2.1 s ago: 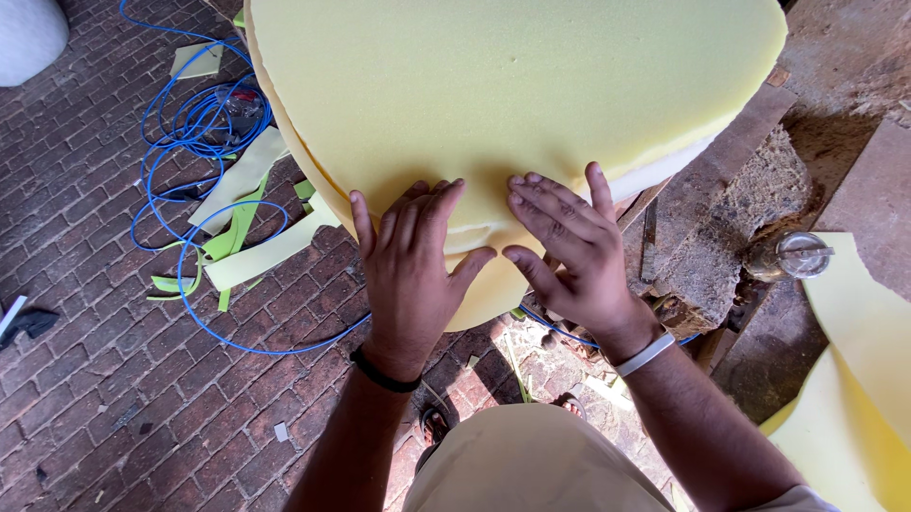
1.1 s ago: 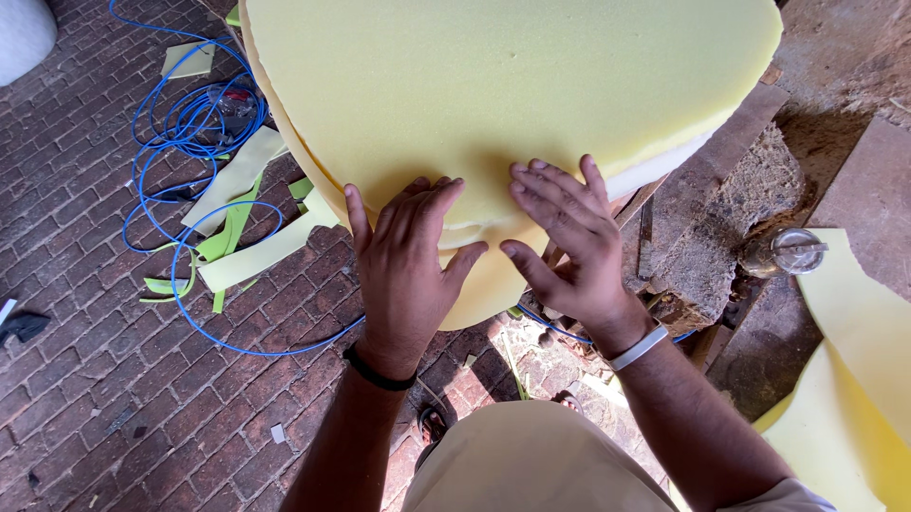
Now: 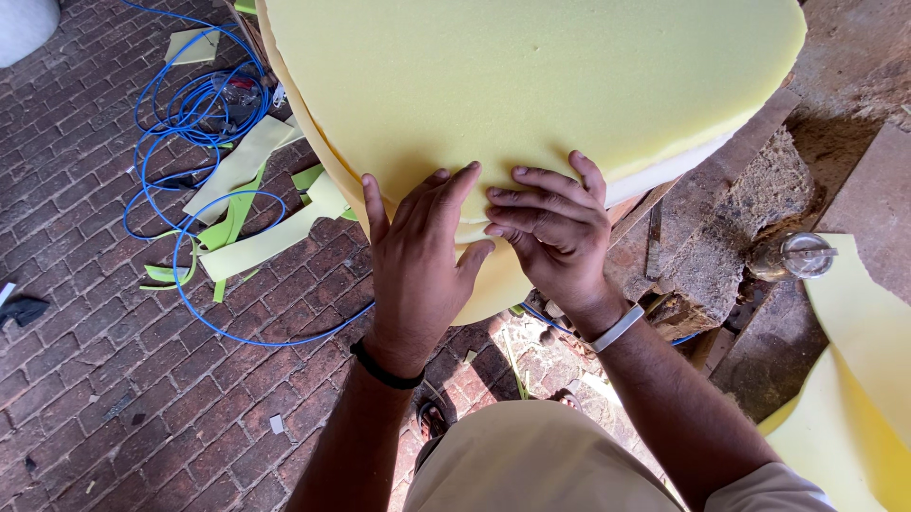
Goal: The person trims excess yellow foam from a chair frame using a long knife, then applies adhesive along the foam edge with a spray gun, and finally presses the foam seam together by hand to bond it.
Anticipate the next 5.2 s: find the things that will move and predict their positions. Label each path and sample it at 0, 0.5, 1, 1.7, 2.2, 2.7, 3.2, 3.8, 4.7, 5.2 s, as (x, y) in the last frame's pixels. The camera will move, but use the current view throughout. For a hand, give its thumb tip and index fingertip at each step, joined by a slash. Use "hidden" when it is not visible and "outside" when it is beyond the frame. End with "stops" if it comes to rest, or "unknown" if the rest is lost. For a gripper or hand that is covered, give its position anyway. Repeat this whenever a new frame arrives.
left hand: (489, 243)/(471, 165) (489, 244)/(470, 167) (490, 246)/(473, 169) (479, 236)/(454, 159) (468, 217)/(451, 136) (445, 236)/(435, 153) (451, 230)/(445, 155) (452, 227)/(445, 150) (442, 227)/(438, 154) (456, 241)/(446, 160)
right hand: (485, 226)/(487, 216) (491, 237)/(515, 166) (570, 220)/(573, 171) (563, 182)/(572, 122) (547, 190)/(567, 130) (555, 184)/(576, 130) (475, 228)/(485, 180) (471, 211)/(480, 194) (487, 202)/(490, 182) (463, 234)/(476, 198)

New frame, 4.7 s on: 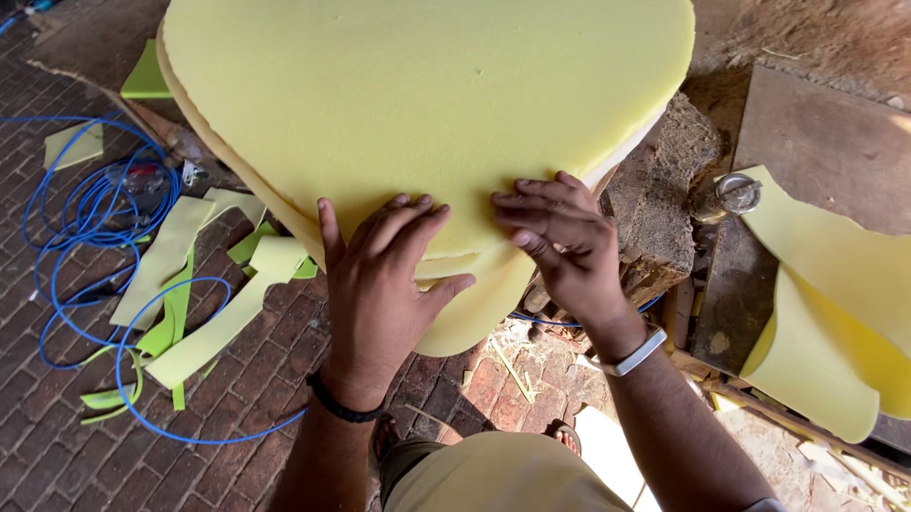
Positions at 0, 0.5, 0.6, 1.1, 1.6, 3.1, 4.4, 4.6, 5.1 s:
left hand: (467, 280)/(441, 210) (490, 290)/(454, 213) (492, 287)/(456, 212) (488, 283)/(458, 214) (487, 285)/(455, 214) (447, 285)/(415, 214) (478, 275)/(447, 214) (455, 293)/(438, 224) (440, 287)/(420, 194)
right hand: (502, 239)/(497, 218) (490, 279)/(490, 239) (491, 279)/(490, 242) (477, 262)/(483, 247) (496, 268)/(490, 226) (477, 260)/(487, 206) (537, 193)/(506, 179) (537, 195)/(507, 177) (486, 266)/(488, 223)

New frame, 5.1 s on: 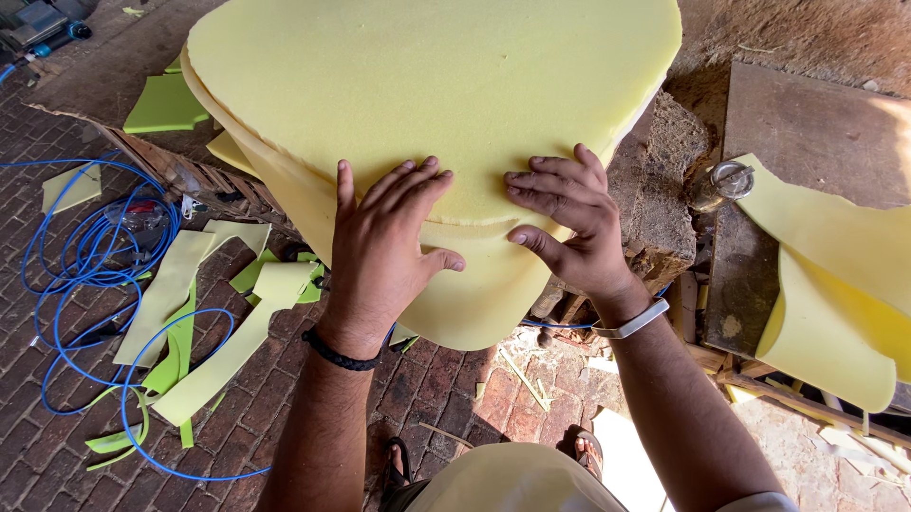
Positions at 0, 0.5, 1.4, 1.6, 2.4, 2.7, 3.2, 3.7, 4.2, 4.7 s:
right hand: (505, 242)/(507, 202) (503, 222)/(506, 213) (492, 245)/(491, 205) (496, 238)/(496, 211) (485, 255)/(502, 185) (482, 249)/(489, 203) (483, 232)/(489, 210) (488, 243)/(505, 184) (481, 247)/(485, 208) (480, 239)/(484, 212)

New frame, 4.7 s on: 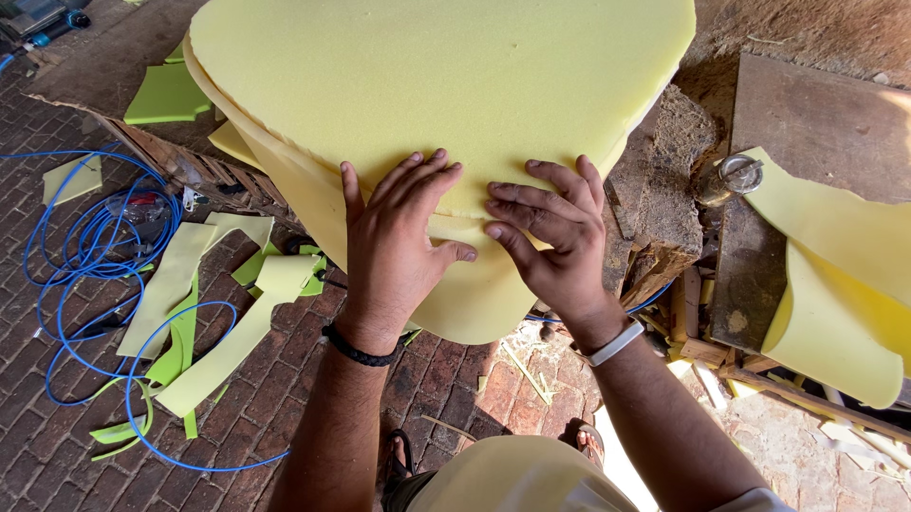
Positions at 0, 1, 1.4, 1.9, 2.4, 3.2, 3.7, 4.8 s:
left hand: (473, 250)/(454, 168) (506, 238)/(488, 160) (456, 236)/(433, 140) (460, 234)/(436, 142) (461, 230)/(434, 139) (461, 228)/(433, 136) (461, 228)/(432, 138) (499, 231)/(474, 153)
right hand: (484, 233)/(488, 206) (534, 218)/(528, 167) (502, 226)/(512, 181) (507, 206)/(513, 190) (503, 235)/(550, 146) (489, 198)/(496, 184) (503, 227)/(553, 154) (525, 237)/(548, 180)

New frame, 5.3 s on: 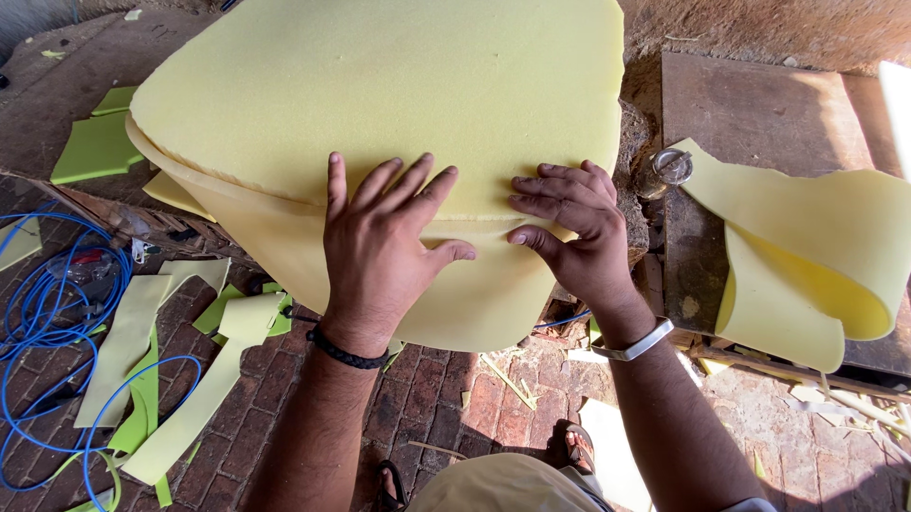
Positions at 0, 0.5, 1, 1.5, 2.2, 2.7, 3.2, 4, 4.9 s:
left hand: (472, 256)/(444, 174) (456, 256)/(421, 171) (458, 253)/(420, 170) (460, 253)/(424, 167) (463, 252)/(424, 171) stops
right hand: (507, 239)/(513, 202) (509, 234)/(515, 210) (507, 256)/(524, 195) (502, 234)/(512, 208) (515, 253)/(554, 169) (488, 244)/(501, 203) (490, 229)/(499, 212) (480, 245)/(496, 196) (480, 249)/(504, 191)

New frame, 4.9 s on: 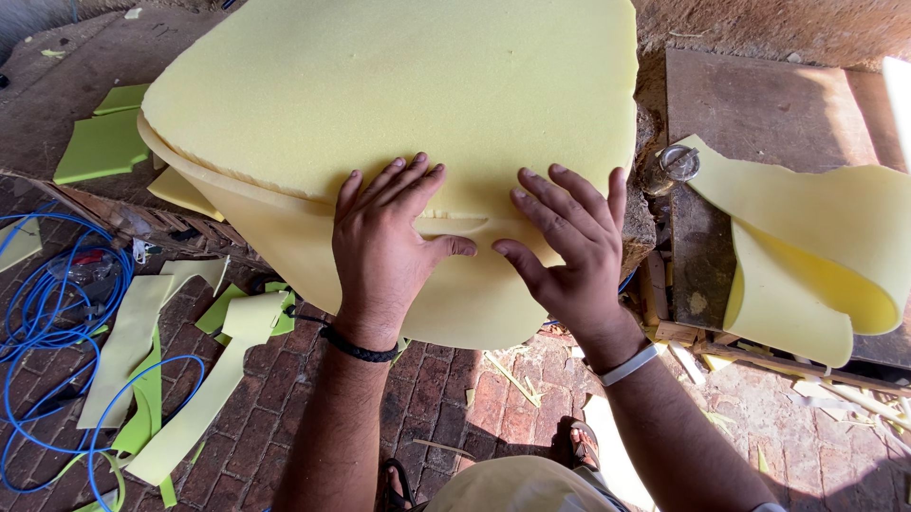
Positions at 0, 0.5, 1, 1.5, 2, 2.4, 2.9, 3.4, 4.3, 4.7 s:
left hand: (471, 247)/(436, 170) (474, 249)/(437, 168) (474, 246)/(438, 169) (473, 255)/(437, 167) (359, 238)/(343, 132) (360, 222)/(341, 120) (367, 228)/(342, 136) stops
right hand: (489, 246)/(514, 188) (480, 231)/(491, 210) (498, 251)/(513, 178) (536, 219)/(541, 164) (551, 172)/(539, 147) (450, 210)/(471, 160) (461, 215)/(480, 168) (470, 219)/(483, 188) (450, 226)/(480, 172) (453, 213)/(467, 189)

